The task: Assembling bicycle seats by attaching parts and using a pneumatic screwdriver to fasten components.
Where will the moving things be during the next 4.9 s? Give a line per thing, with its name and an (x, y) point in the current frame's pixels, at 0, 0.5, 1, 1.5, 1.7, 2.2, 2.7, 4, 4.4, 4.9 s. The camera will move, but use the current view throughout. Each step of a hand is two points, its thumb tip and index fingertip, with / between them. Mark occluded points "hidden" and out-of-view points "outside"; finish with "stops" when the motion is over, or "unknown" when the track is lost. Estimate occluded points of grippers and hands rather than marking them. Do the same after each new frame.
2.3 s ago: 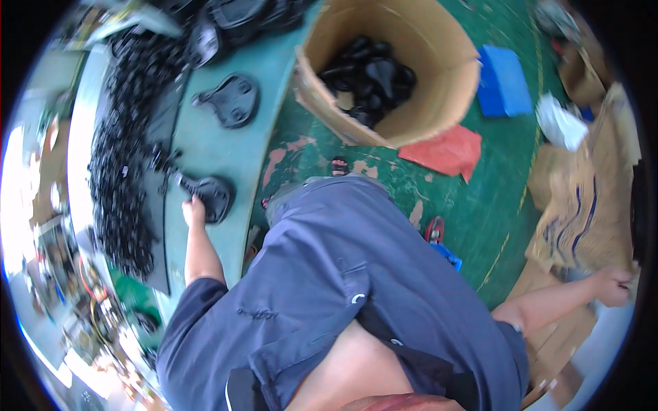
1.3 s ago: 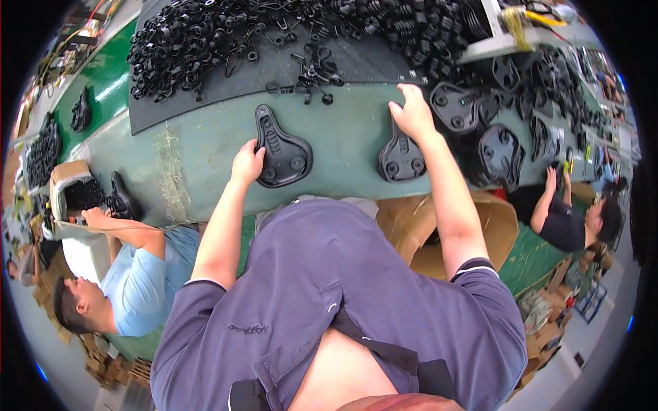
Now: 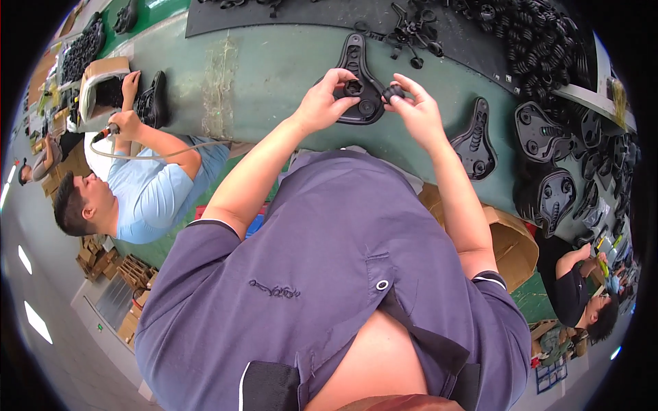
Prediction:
black bicycle seat shell: (356, 87) (347, 84) (341, 85) (341, 85) (341, 85) (341, 85) (337, 86) (338, 92) (262, 81) (143, 112)
black bicycle seat shell: (474, 146) (474, 146) (474, 146) (474, 146) (474, 146) (474, 146) (474, 146) (458, 143) (407, 114) (364, 100)
black bicycle seat shell: (541, 134) (541, 134) (541, 134) (541, 134) (541, 134) (541, 134) (541, 134) (541, 134) (541, 134) (522, 120)
black coil spring: (352, 88) (326, 104) (320, 104) (320, 104) (320, 104) (320, 104) (316, 105) (321, 106) hidden hidden
black coil spring: (394, 95) (362, 105) (357, 107) (357, 107) (357, 107) (357, 107) (357, 107) (358, 96) hidden hidden
black two-ring bracket: hidden (355, 28) (370, 35) (291, 51) (281, 70) (292, 99) (332, 106) (338, 103) hidden hidden
black seat rail with clamp: (411, 36) (411, 36) (404, 32) (425, 92) (427, 90) (424, 91) (377, 78) (330, 90) (252, 75) (193, 55)
left hand: (352, 100)/(350, 79) (324, 113)/(332, 98) (348, 36)/(357, 30) (294, 58)/(289, 52) (290, 89)/(285, 80) (282, 83)/(293, 74) (317, 115)/(310, 97) (316, 83)/(310, 86) (237, 106)/(241, 101) (356, 86)/(350, 71)
right hand: (391, 98)/(387, 78) (360, 113)/(357, 104) (418, 50)/(423, 41) (412, 126)/(426, 117) (416, 127)/(426, 122) (416, 98)/(453, 93) (377, 58)/(376, 64) (443, 102)/(458, 95) (438, 118)/(446, 115) (517, 127)/(528, 131)

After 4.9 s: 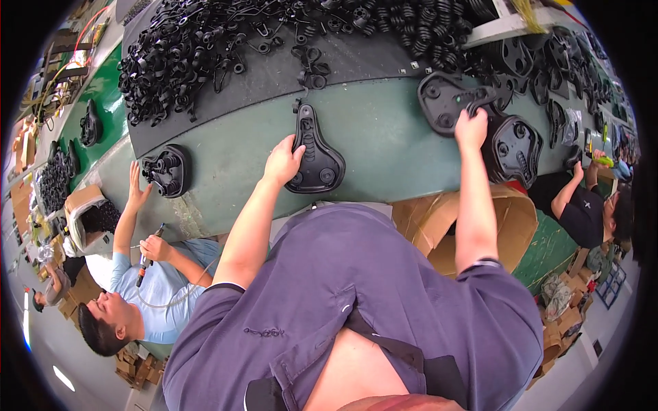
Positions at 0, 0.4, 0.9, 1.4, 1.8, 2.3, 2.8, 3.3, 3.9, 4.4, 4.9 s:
black bicycle seat shell: (313, 157) (291, 160) (293, 154) (290, 156) stops
black bicycle seat shell: (455, 103) (373, 139) stops
black coil spring: hidden hidden (388, 49) (278, 165) (277, 177) (275, 178) stops
black coil spring: hidden hidden (380, 62) (322, 144) (308, 168) stops
black two-ring bracket: hidden hidden hidden hidden hidden hidden (236, 140) (251, 151) (239, 157) (263, 174) (288, 177)
black seat rail with clamp: hidden hidden hidden hidden hidden hidden (231, 62) (228, 61) (265, 86) (348, 122) (346, 125)
left hand: (301, 148)/(292, 136) (276, 153)/(266, 143) (286, 146)/(274, 125) (288, 171)/(281, 153) (281, 183)/(279, 167) (293, 100)/(285, 87) (240, 145)/(233, 141) (234, 156)/(235, 138) (238, 171)/(223, 163) (265, 181)/(255, 167) (277, 187)/(274, 171)
right hand: (459, 111)/(472, 108) (408, 65)/(431, 56) (379, 59)/(392, 45) (316, 152)/(315, 135) (312, 170)/(307, 152) (347, 109)/(347, 93) (265, 35)/(271, 26) (244, 51)/(236, 36) (275, 77)/(277, 76) (355, 152)/(363, 140) (349, 154)/(365, 132)

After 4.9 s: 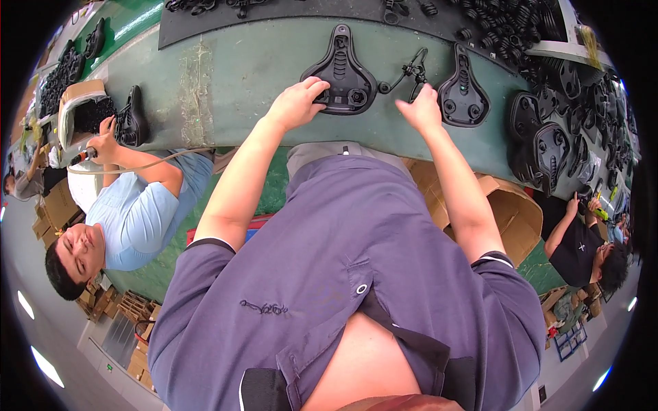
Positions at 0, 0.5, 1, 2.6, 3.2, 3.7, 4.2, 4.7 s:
black bicycle seat shell: (341, 77) (341, 78) (341, 77) (194, 69) stops
black bicycle seat shell: (463, 95) (463, 95) (463, 95) (463, 95) (347, 59) (342, 62) (342, 70) (342, 70)
black seat rail with clamp: (409, 74) (388, 50) (339, 62) (182, 69) stops
black coil spring: hidden hidden hidden hidden (425, 18) (321, 91) hidden hidden
left hand: (321, 104)/(325, 86) (320, 107)/(325, 87) (322, 106)/(324, 87) (255, 84)/(258, 87) (340, 53)/(329, 40) (323, 93)/(325, 73) (360, 63)/(352, 47) (363, 14)/outside
right hand: (402, 102)/(424, 88) (380, 32)/(376, 44) (335, 59)/(349, 53) (439, 51)/(455, 41) (412, 17)/(426, 5) (346, 87)/(353, 80) (387, 50)/(391, 45) outside

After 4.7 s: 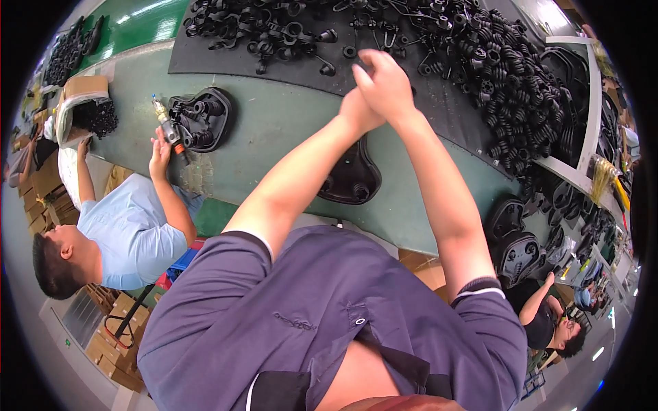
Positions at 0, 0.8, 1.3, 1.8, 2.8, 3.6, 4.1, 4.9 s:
black bicycle seat shell: (352, 175) (352, 175) (352, 175) (352, 175) (347, 171) (352, 174) (314, 168) (223, 110)
black coil spring: hidden (322, 175) (321, 167) (326, 170) (326, 168) (326, 153) (290, 148) hidden
black coil spring: (361, 191) (361, 191) (361, 191) (361, 191) hidden hidden (325, 170) hidden
black two-ring bracket: hidden (285, 106) (337, 182) (343, 187) (338, 181) (344, 173) (307, 164) hidden
black seat rail with clamp: (372, 46) (438, 169) (422, 182) (412, 190) (351, 142) (354, 142) (316, 141) (211, 94)
left hand: (388, 104)/(391, 88) (286, 124)/(267, 112) (320, 187)/(328, 169) (324, 191)/(333, 174) (326, 193)/(331, 171) (331, 136)/(328, 134) (292, 147)/(291, 140) (204, 109)/(211, 108)
right hand: (355, 68)/(361, 54) (414, 190)/(426, 183) (388, 202)/(402, 197) (381, 217)/(393, 209) (337, 152)/(361, 144) (353, 169)/(378, 145) (377, 208)/(384, 200) (375, 249)/(380, 242)

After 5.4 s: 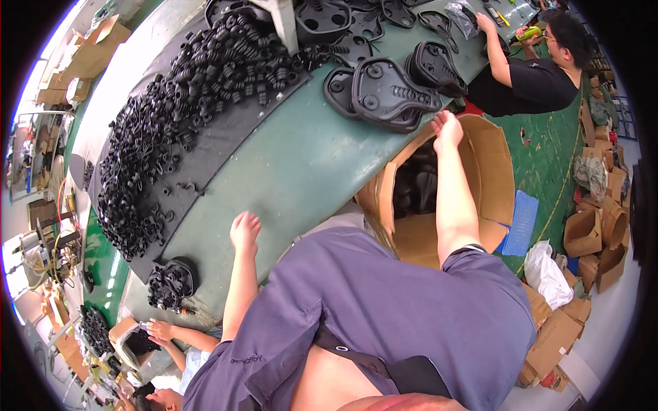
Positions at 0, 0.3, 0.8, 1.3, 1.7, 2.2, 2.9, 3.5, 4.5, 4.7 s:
black bicycle seat shell: (391, 92) (391, 92) (387, 98) (315, 174) (266, 218) (226, 250) (214, 258) (214, 258) (210, 255) (205, 240)
black bicycle seat shell: hidden hidden (384, 135) (332, 193) (299, 194) (296, 193) (287, 202) (225, 214) (234, 212) (234, 212)
black bicycle seat shell: (342, 90) (342, 90) (321, 117) (300, 147) (282, 181) (262, 221) (262, 221) (271, 213) (270, 203) (270, 203)
black bicycle seat shell: hidden hidden hidden hidden (322, 187) (336, 172) (321, 161) (313, 153) stops
black bicycle seat shell: (436, 67) (436, 68) (420, 64) (344, 111) (262, 131) (266, 141) stops
black bicycle seat shell: (416, 70) (418, 75) (403, 71) (342, 122) (278, 135) (350, 115) (337, 106) stops
left hand: (243, 215)/(243, 214) (345, 97)/(336, 81) (387, 92)/(379, 77) (304, 165)/(294, 149) (252, 212)/(246, 207) (215, 252)/(214, 254) (261, 203)/(252, 196) (211, 228)/(208, 231) (208, 247)/(207, 253) (201, 235)/(202, 241)
right hand: (442, 109)/(437, 110) (436, 72)/(431, 77) (419, 73)/(417, 74) (343, 126)/(345, 119) (268, 138)/(273, 130) (361, 103)/(366, 88) (336, 152)/(336, 139) (292, 206)/(289, 190) (198, 94)/(191, 78) (200, 90)/(195, 77)

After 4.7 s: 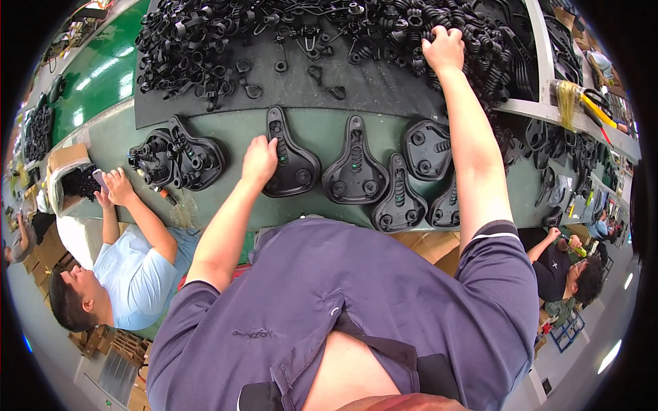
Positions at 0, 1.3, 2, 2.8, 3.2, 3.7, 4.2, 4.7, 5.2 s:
black coil spring: (432, 39) (271, 183) (272, 187) (272, 187) (273, 184) (273, 185) (274, 186) hidden hidden
black two-ring bracket: (327, 82) (327, 82) (328, 91) (284, 145) (286, 181) (289, 183) (289, 182) hidden hidden
black seat rail with clamp: hidden hidden hidden (325, 38) (367, 150) (351, 160) (303, 140) (278, 148) (280, 142)
left hand: (272, 141)/(262, 144) (274, 187)/(271, 171) (313, 92)/(319, 78) (273, 159)/(264, 143) (279, 195)/(274, 176) (282, 191)/(276, 175) (281, 191)/(278, 173) (278, 171)/(253, 154) (270, 148)/(263, 146)
right hand: (423, 41)/(434, 30) (301, 177)/(293, 169) (337, 97)/(341, 82) (341, 50)/(332, 47) (388, 131)/(375, 122) (347, 172)/(369, 147) (288, 128)/(289, 134) (273, 163)/(289, 127) (277, 155)/(296, 126)

